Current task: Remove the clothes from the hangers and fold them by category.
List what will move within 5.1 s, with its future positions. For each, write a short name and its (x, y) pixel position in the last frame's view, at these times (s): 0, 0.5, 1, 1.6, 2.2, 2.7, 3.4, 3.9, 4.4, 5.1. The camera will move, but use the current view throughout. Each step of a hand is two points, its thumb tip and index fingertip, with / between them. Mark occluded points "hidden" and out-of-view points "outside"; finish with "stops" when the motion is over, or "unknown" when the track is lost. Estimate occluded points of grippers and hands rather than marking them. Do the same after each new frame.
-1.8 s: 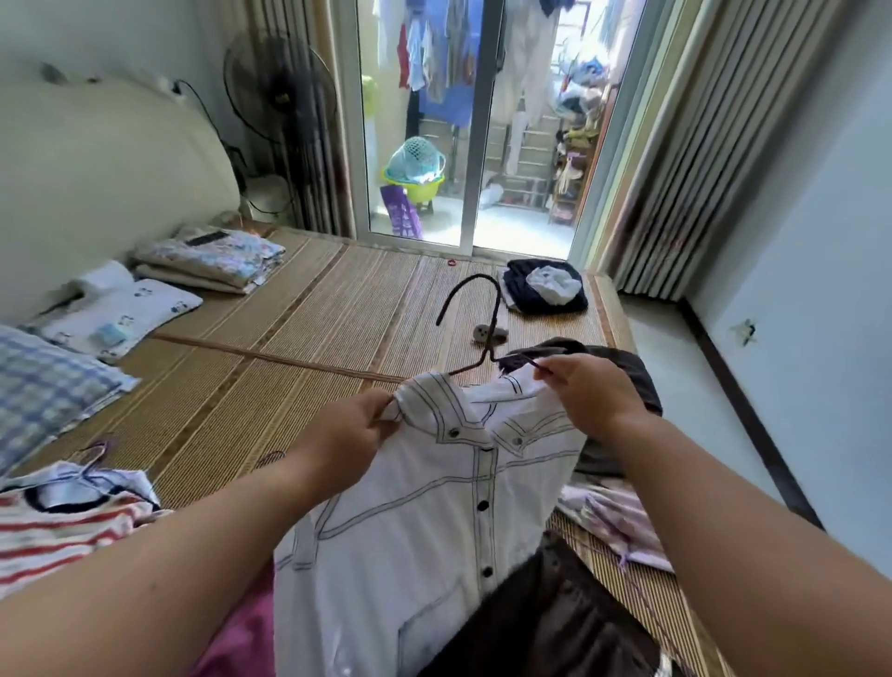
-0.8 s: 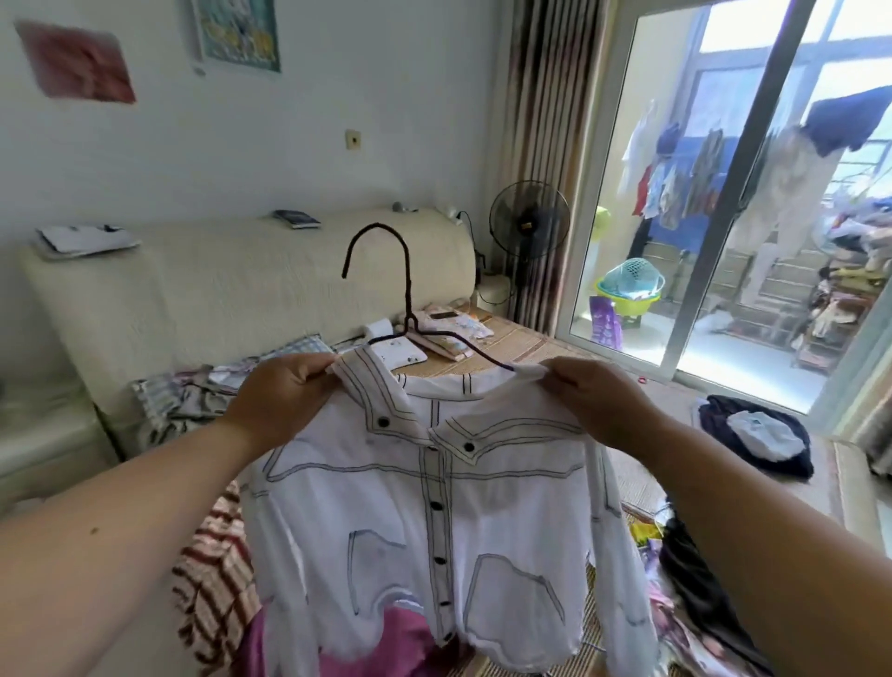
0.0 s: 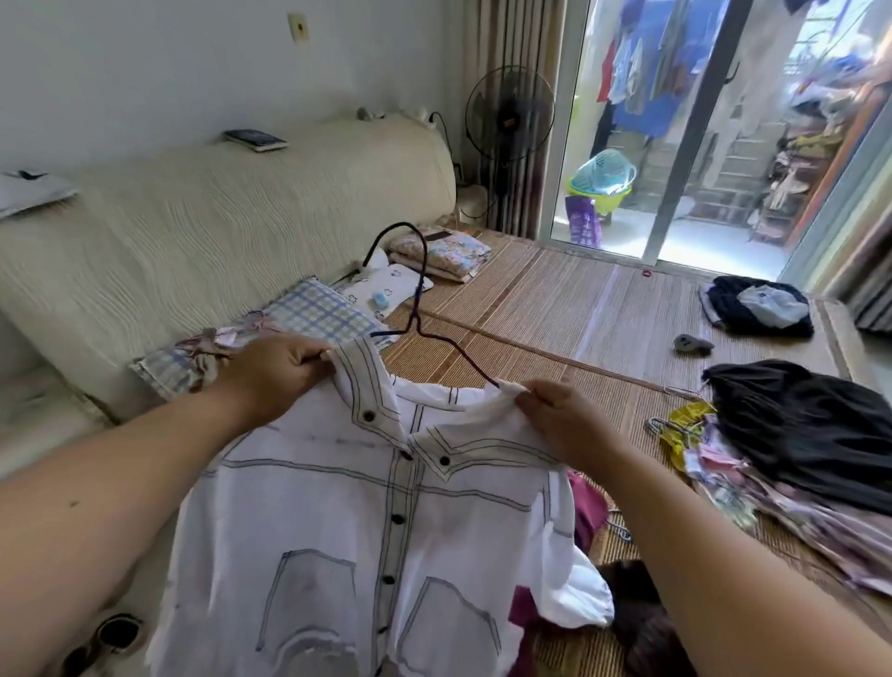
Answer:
white button shirt on hanger: (390, 537) (470, 519) (504, 501) (502, 497) (526, 507) stops
checkered dress on blue hanger: hidden hidden hidden hidden outside outside outside outside (668, 566) (742, 527)
left hand: (344, 358)/(353, 364) (449, 405)/(454, 409) (481, 417)/(478, 422) (508, 447)/(506, 421) (591, 500)/(598, 457) (761, 620)/(766, 566) (760, 565)/(748, 532) (673, 530)/(667, 503) (697, 505)/(694, 514) (767, 414)/(763, 423)
right hand: (516, 393)/(512, 408) (566, 449)/(558, 453) (570, 451)/(564, 455) (547, 456)/(557, 436) (629, 541)/(635, 501) (823, 663)/(831, 616) (835, 592)/(828, 564) (733, 564)/(739, 520) (780, 599)/(774, 547) (843, 443)/(837, 441)

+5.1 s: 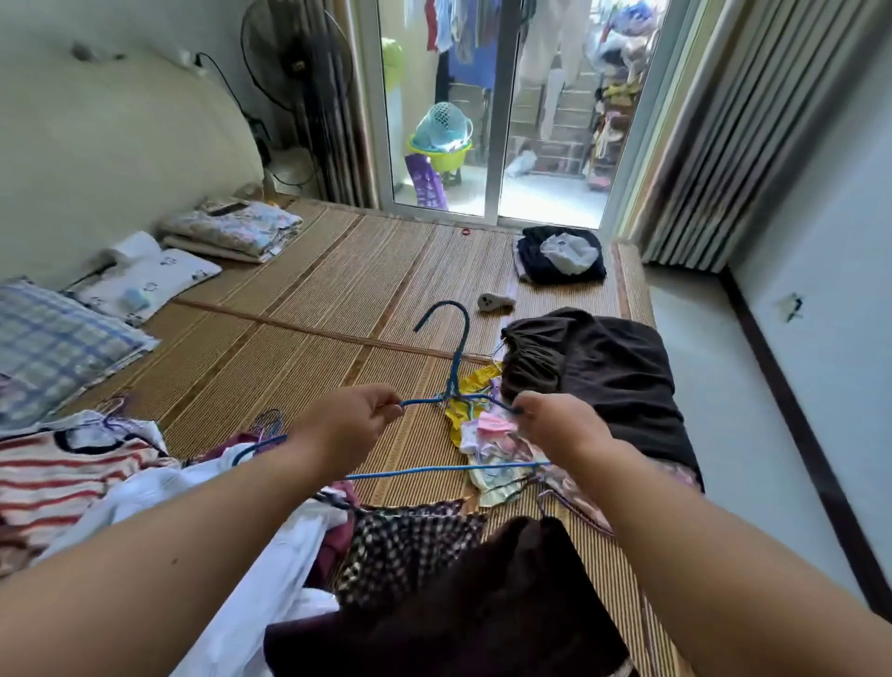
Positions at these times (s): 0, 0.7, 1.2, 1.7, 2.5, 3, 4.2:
checkered dress on blue hanger: (404, 544) (538, 467) outside outside outside outside (605, 426)
left hand: (399, 403)/(398, 415) (362, 312)/(384, 322) (730, 385)/(768, 405) outside outside outside (536, 307)/(547, 301)
right hand: (513, 412)/(513, 408) (713, 267)/(698, 275) outside outside outside outside (568, 320)/(560, 328)

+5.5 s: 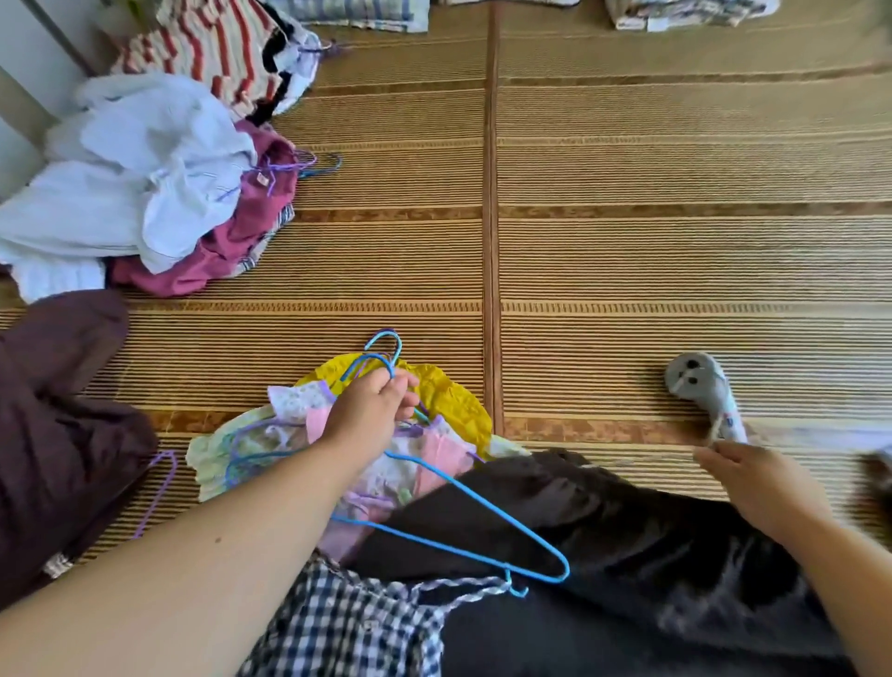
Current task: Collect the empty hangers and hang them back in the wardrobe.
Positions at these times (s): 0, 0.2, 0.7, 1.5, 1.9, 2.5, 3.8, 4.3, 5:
checkered dress on blue hanger: (348, 628) (349, 622) (359, 602) (334, 562) (287, 575) outside hidden outside (542, 566)
bunch of pastel floral dresses on hangers: (390, 468) (390, 468) (390, 468) (363, 449) (294, 464) hidden hidden hidden (801, 487)
black skirt on white hanger: (641, 586) (645, 594) (594, 592) (644, 557) (644, 557) (644, 557) (644, 557) (644, 557) (633, 614)
left hand: (396, 372)/(416, 381) (396, 370)/(416, 378) (395, 378)/(414, 388) (347, 383)/(350, 388) (306, 362)/(299, 368) outside unknown
right hand: (698, 447)/(698, 465) (718, 459)/(718, 464) (667, 411)/(703, 385) (398, 413)/(415, 410) (328, 401)/(326, 401) outside unknown

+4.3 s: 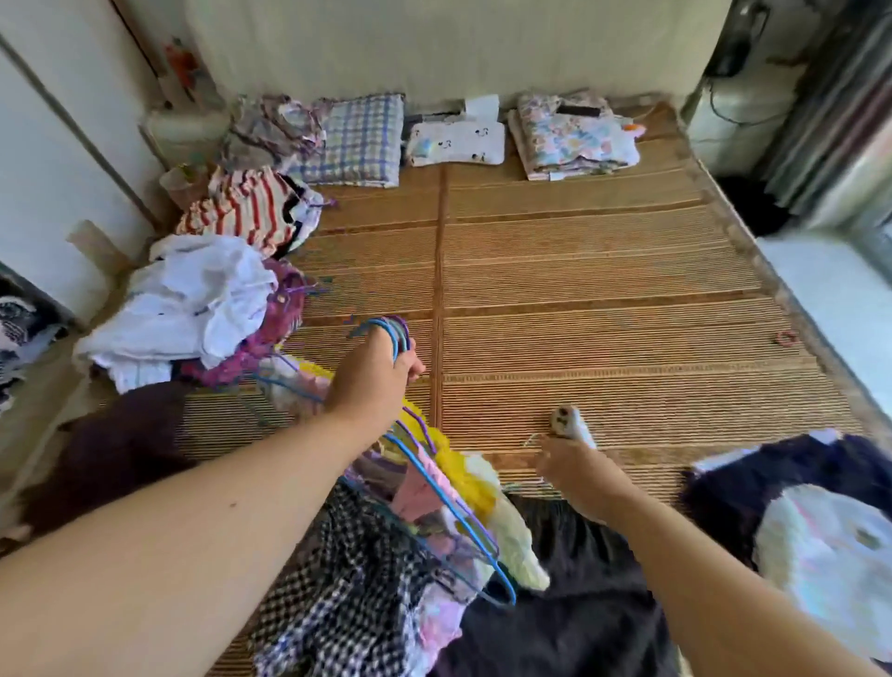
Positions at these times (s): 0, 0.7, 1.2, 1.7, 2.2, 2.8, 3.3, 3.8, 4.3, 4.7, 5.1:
checkered dress on blue hanger: (341, 600) (424, 506) (395, 551) outside hidden hidden hidden hidden hidden outside outside
bunch of pastel floral dresses on hangers: (439, 516) (493, 460) (480, 497) hidden hidden hidden hidden hidden hidden hidden outside
black skirt on white hanger: (571, 600) (560, 616) (575, 598) outside hidden hidden hidden hidden hidden outside outside
left hand: (407, 348)/(409, 362) (460, 381)/(466, 387) (436, 370)/(441, 380) unknown
right hand: (558, 473)/(548, 444) (553, 491)/(560, 493) (557, 498)/(555, 513) outside unknown

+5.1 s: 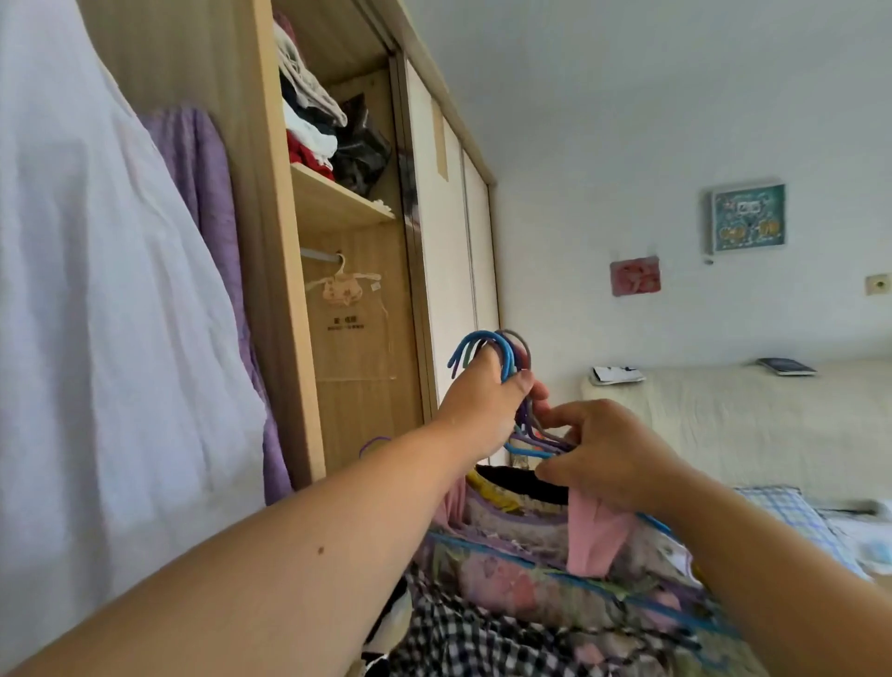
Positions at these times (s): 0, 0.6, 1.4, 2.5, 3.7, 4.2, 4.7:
checkered dress on blue hanger: (488, 642) (430, 502) (371, 390) (318, 341) (317, 347) (316, 368) (316, 368)
bunch of pastel floral dresses on hangers: (557, 572) (485, 458) (409, 358) (338, 316) (342, 322) (361, 340) (361, 340)
black skirt on white hanger: (523, 484) (467, 420) (398, 329) (333, 292) (335, 300) (407, 334) (407, 334)
left hand: (523, 362)/(526, 364) (479, 332)/(475, 331) (399, 280)/(398, 271) (328, 265)/(322, 233) (330, 271)/(323, 249) (352, 271)/(348, 242) (486, 335)/(480, 307)
right hand: (538, 471)/(522, 423) (476, 394)/(469, 371) (418, 326)/(405, 310) (343, 285)/(338, 282) (353, 287)/(349, 286) (364, 280)/(369, 255) (478, 336)/(477, 302)

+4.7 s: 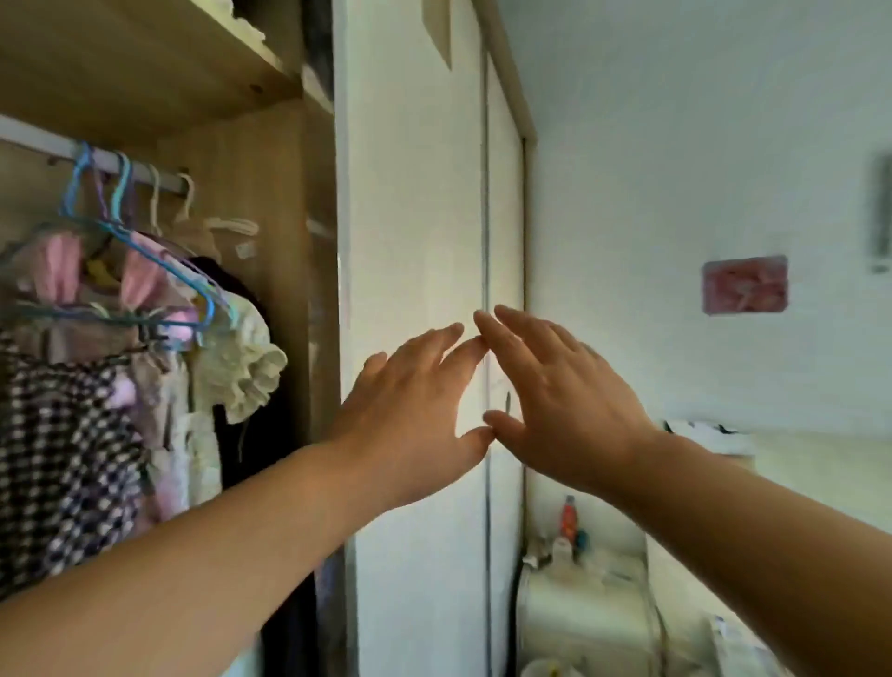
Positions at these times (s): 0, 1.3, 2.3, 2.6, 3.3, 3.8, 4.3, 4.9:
bunch of tank tops on pink hangers: hidden outside outside outside outside (781, 571) (666, 533) (679, 630)
left hand: (499, 419)/(486, 318) outside outside/(877, 673) outside (860, 602)/(864, 587) (791, 486)/(776, 479) (672, 427)/(686, 422) (620, 438)/(641, 435)
right hand: (473, 415)/(476, 299) outside outside outside outside (775, 512)/(771, 507) (687, 468)/(682, 475) (668, 513)/(660, 514)

